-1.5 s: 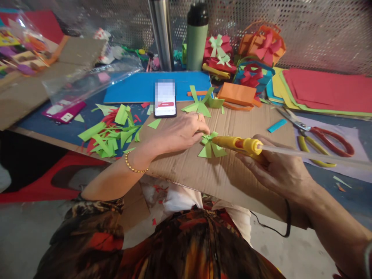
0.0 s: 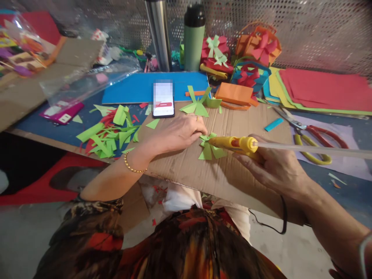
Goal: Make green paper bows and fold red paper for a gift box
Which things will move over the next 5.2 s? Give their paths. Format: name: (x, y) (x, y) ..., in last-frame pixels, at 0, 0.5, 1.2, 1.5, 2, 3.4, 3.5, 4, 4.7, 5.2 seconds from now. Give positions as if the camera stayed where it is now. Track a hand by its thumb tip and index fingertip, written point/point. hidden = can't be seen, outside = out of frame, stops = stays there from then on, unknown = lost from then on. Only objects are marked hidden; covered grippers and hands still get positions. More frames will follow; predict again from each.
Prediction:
yellow hot glue gun: (238, 144) (246, 145) (274, 118) (274, 114) (338, 96) (328, 97) (339, 92) (330, 92) (298, 99) (306, 101)
green paper bow: (210, 146) (212, 145) (212, 145) (212, 145) (238, 131) (254, 129) (249, 123) (248, 103) (241, 111) (235, 126)
left hand: (199, 132)/(204, 138) (201, 132)/(206, 138) (203, 135)/(195, 137) (207, 136)/(205, 136) (239, 117)/(240, 113) (243, 136)/(235, 140) (241, 130)/(233, 134) (238, 111)/(232, 114) (227, 118)/(224, 121) (228, 127)/(225, 135)
right hand: (236, 153)/(253, 162) (244, 155)/(256, 162) (265, 129)/(281, 140) (266, 125)/(269, 133) (316, 103)/(299, 106) (294, 111)/(295, 111) (305, 105)/(299, 107) (305, 105)/(299, 111) (291, 109)/(292, 106) (295, 110)/(289, 119)

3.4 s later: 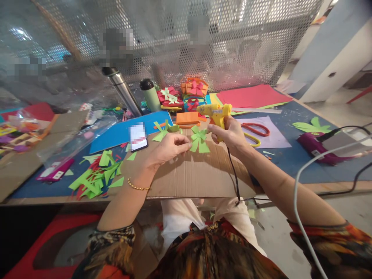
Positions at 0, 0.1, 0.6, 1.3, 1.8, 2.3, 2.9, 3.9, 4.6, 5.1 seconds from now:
yellow hot glue gun: (217, 113) (221, 110) (221, 110) (222, 113) (226, 113) (224, 115) (223, 114) (227, 112) (228, 111) (220, 105)
green paper bow: (199, 139) (195, 137) (189, 125) (190, 131) (193, 141) stops
left hand: (191, 146)/(188, 151) (189, 143)/(186, 147) (183, 132)/(182, 135) (183, 138)/(181, 140) (188, 143)/(188, 149) (180, 133)/(182, 137) (193, 126)/(191, 120) (196, 107)/(194, 103) (179, 119)/(181, 122) (186, 112)/(183, 111)
right hand: (205, 125)/(212, 123) (209, 120)/(214, 120) (213, 119)/(216, 122) (220, 120)/(222, 117) (222, 120)/(226, 125) (222, 121)/(222, 122) (223, 121)/(224, 121) (224, 118)/(226, 118) (222, 117)/(228, 123) (215, 113)/(220, 120)

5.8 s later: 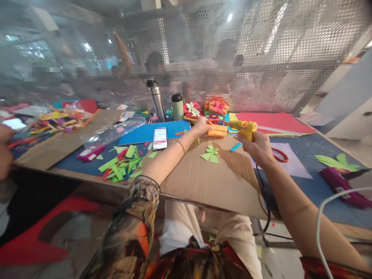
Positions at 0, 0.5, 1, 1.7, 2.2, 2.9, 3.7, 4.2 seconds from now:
yellow hot glue gun: (244, 128) (245, 127) (238, 132) (235, 133) (235, 133) (234, 135) (234, 134) (237, 133)
left hand: (216, 121)/(213, 120) (209, 126)/(206, 124) (206, 129)/(201, 129) (208, 129)/(202, 131) (207, 129)/(202, 131) (207, 130)/(203, 133) (208, 130)/(202, 131) (207, 128)/(201, 130)
right hand: (237, 134)/(243, 141) (236, 133)/(238, 141) (229, 136)/(233, 147) (227, 137)/(237, 148) (228, 137)/(236, 146) (227, 139)/(236, 147) (227, 139)/(234, 146) (230, 138)/(237, 146)

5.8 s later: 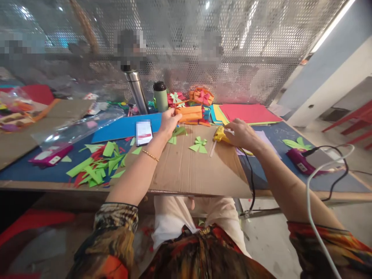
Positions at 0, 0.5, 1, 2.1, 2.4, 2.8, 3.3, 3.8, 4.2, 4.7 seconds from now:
green paper bow: (199, 145) (199, 145) (203, 133) (205, 129) (205, 130) (206, 130) (205, 124) (202, 120) (202, 122) (201, 125)
orange paper gift box: (189, 115) (193, 117) hidden (202, 126) (202, 126) (203, 126) (205, 124) (202, 120) (202, 121) (202, 124)
right hand: (224, 133)/(223, 132) (202, 141)/(206, 141) (207, 127)/(213, 131) (211, 126)/(215, 128) (212, 126)/(215, 128) (212, 124)/(216, 127) (226, 113)/(225, 119) (219, 118)/(216, 123) (211, 116)/(211, 123) (208, 122)/(214, 128)

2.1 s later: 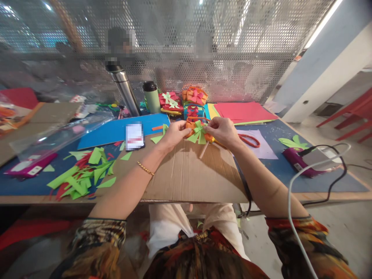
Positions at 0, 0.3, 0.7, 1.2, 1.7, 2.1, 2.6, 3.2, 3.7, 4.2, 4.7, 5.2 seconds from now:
green paper bow: (198, 132) (198, 133) (199, 132) (197, 127) (193, 122) (194, 124) (194, 128) (195, 127) (197, 125) (196, 124) (194, 127) (193, 129)
left hand: (195, 130)/(192, 130) (194, 131)/(193, 129) (195, 131)/(193, 129) (191, 126)/(189, 124) (185, 123)/(185, 120) (186, 123)/(186, 120) (189, 125)/(187, 124) (191, 125)/(188, 124) (189, 124)/(188, 123) (191, 126)/(188, 121) (190, 131)/(188, 125) (190, 132)/(187, 126)
right hand: (204, 128)/(209, 130) (205, 128)/(208, 130) (205, 126)/(209, 129) (219, 114)/(219, 120) (212, 119)/(210, 125) (204, 118)/(204, 124) (200, 125)/(207, 130) (201, 123)/(207, 130) (202, 120)/(208, 127) (202, 124)/(205, 126) (200, 124)/(201, 126) (200, 129)/(201, 128)

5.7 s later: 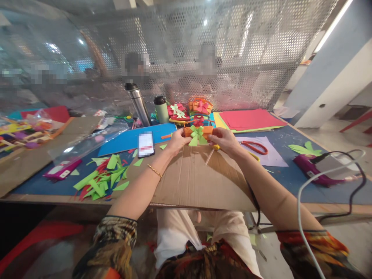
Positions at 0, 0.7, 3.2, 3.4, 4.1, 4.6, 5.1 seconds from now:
green paper bow: (198, 136) (201, 131) hidden (201, 107) stops
orange paper gift box: (198, 133) (201, 130) hidden (201, 107) stops
right hand: (203, 136)/(206, 135) (206, 133)/(209, 132) (216, 151)/(211, 148) (216, 149)/(212, 147) (220, 143)/(221, 144) (232, 134)/(231, 135) (236, 138)/(235, 138)

